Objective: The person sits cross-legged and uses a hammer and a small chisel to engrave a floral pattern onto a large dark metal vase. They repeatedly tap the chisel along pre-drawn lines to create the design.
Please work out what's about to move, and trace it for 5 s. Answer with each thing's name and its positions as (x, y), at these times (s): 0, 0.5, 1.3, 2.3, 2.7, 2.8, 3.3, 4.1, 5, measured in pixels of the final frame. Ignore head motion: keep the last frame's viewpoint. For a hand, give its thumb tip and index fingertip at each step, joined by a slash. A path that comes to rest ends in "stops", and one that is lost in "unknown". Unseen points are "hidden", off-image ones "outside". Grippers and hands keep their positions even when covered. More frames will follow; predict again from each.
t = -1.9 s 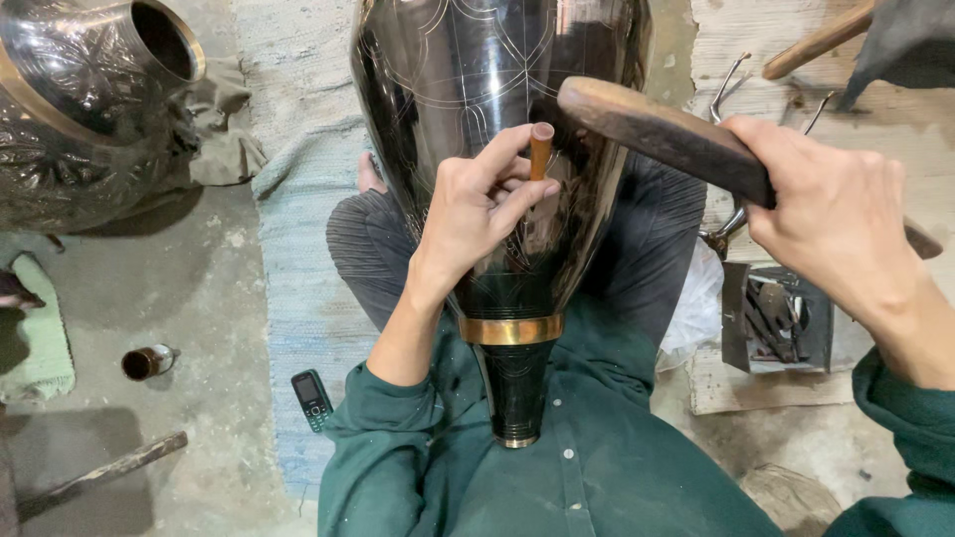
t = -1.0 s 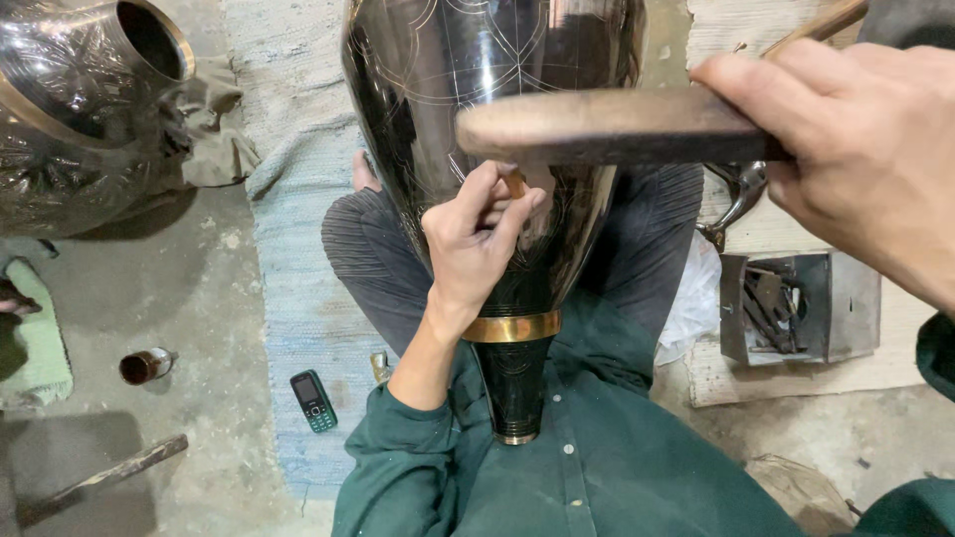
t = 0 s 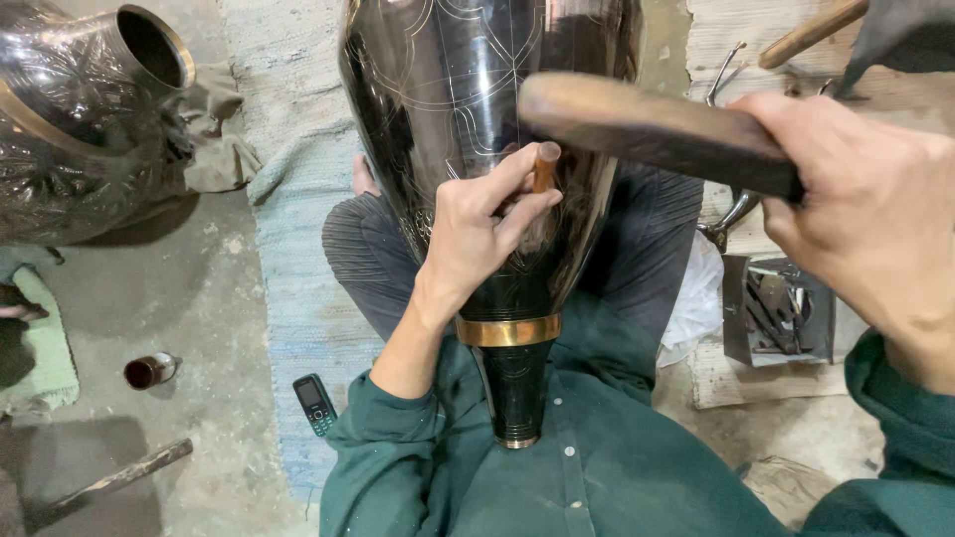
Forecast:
small orange-handled chisel: (543, 173) (595, 190) (591, 182) (544, 155) (544, 161) (544, 163) (547, 177) (545, 179) (565, 190)
flat wooden mallet stick: (739, 152) (746, 238) (732, 232) (775, 100) (742, 143) (772, 125) (707, 194) (739, 212) (765, 191)
left hand: (555, 196)/(542, 142) (587, 213)/(630, 166) (589, 207)/(619, 155) (552, 187)/(547, 127) (554, 189)/(545, 133) (553, 194)/(549, 139) (549, 205)/(558, 145) (554, 209)/(565, 150) (561, 218)/(579, 158)
right hand: (745, 178)/(750, 108) (705, 249)/(735, 220) (706, 235)/(744, 208) (761, 148)/(747, 83) (750, 157)/(738, 91) (751, 167)/(749, 94) (716, 215)/(708, 150) (716, 216)/(737, 172) (724, 225)/(734, 168)

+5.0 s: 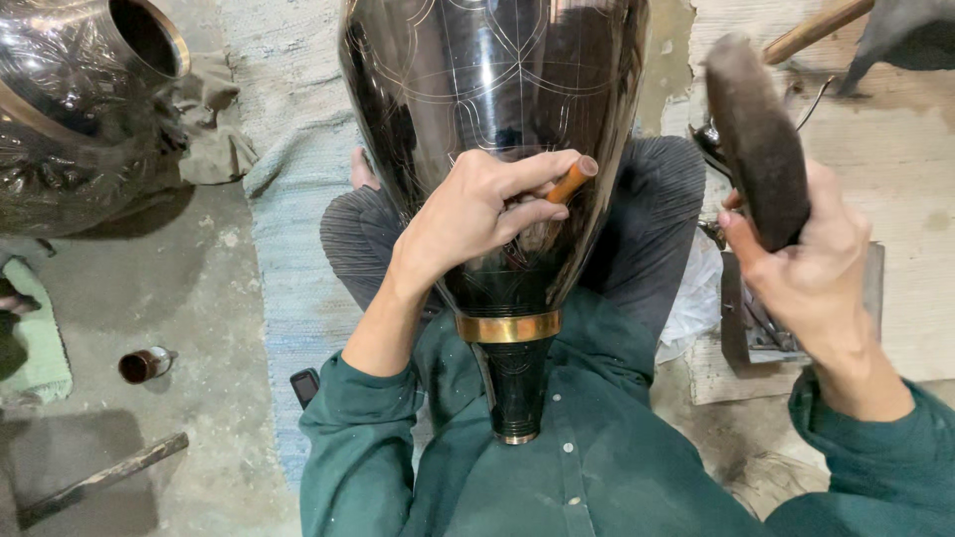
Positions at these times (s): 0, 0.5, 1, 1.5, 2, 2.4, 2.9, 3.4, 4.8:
small orange-handled chisel: (567, 185) (592, 214) (586, 206) (592, 220) (565, 189) (515, 187) (508, 180) (538, 177) (512, 195)
flat wooden mallet stick: (771, 186) (711, 262) (671, 265) (696, 272) (761, 200) (719, 144) (716, 151) (724, 159) (713, 124)
left hand: (563, 214)/(582, 153) (572, 230)/(617, 192) (576, 224)/(621, 182) (578, 239)/(629, 212) (563, 213)/(585, 162) (533, 202)/(518, 159) (531, 194)/(512, 156) (547, 200)/(544, 143) (531, 202)/(508, 188)
right hand: (729, 221)/(740, 163) (699, 253)/(735, 216) (675, 281)/(690, 227) (683, 269)/(716, 246) (721, 216)/(740, 169) (739, 171)/(720, 94) (760, 183)/(707, 113) (742, 173)/(728, 117) (753, 146)/(698, 96)

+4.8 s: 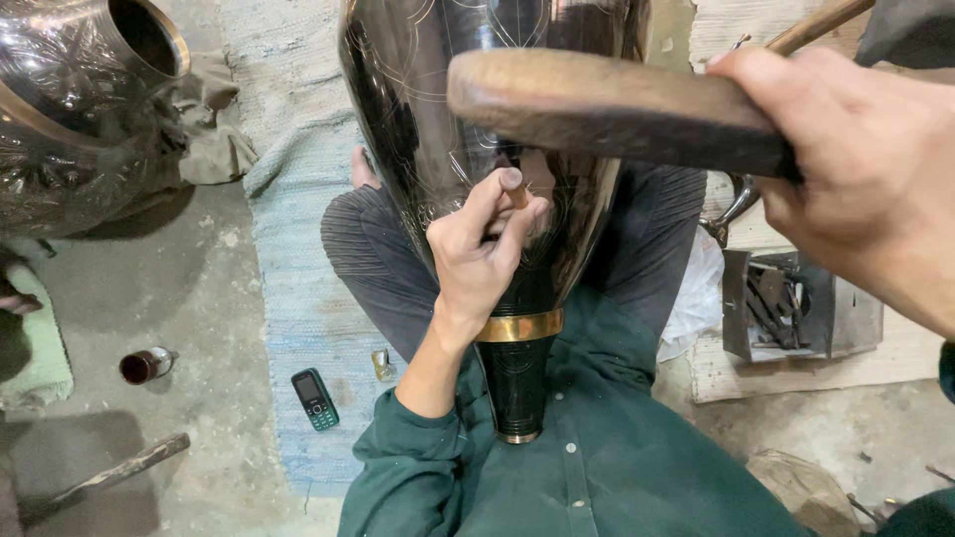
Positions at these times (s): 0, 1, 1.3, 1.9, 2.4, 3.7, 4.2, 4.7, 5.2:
small orange-handled chisel: (518, 195) (517, 194) (571, 182) (613, 217) (607, 196) (536, 175) (516, 193) (550, 191) (578, 189)
flat wooden mallet stick: (724, 125) (718, 144) (753, 186) (698, 264) (716, 253) (786, 113) (732, 152) (731, 159) (755, 196)
left hand: (537, 202)/(514, 188) (541, 199)/(522, 181) (576, 207)/(580, 152) (594, 226)/(632, 195) (592, 215)/(631, 178) (550, 193)/(536, 143) (539, 200)/(514, 165) (559, 209)/(548, 168) (575, 217)/(588, 163)
right hand: (764, 147)/(710, 97) (778, 153)/(730, 98) (767, 192)/(773, 140) (686, 269)/(722, 237) (692, 256)/(736, 227) (779, 149)/(764, 70) (760, 163)/(713, 103) (762, 176)/(732, 114) (751, 214)/(759, 161)

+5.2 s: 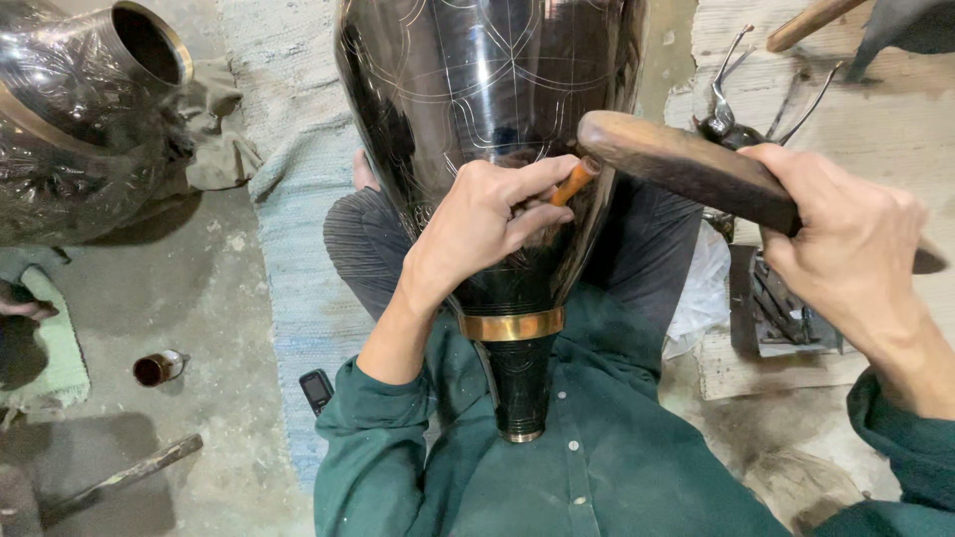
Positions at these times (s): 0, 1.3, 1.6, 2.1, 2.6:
small orange-handled chisel: (569, 186) (569, 210) (552, 177) (571, 189) (550, 182)
flat wooden mallet stick: (749, 189) (726, 217) (717, 214) (771, 181) (748, 169)
left hand: (567, 215)/(578, 160) (567, 233)/(585, 185) (558, 206)/(561, 147) (564, 214)/(585, 169) (556, 207)/(557, 156)
right hand: (746, 207)/(752, 154) (740, 225)/(749, 172) (729, 233)/(714, 171) (745, 206)/(744, 150) (759, 180)/(754, 116)

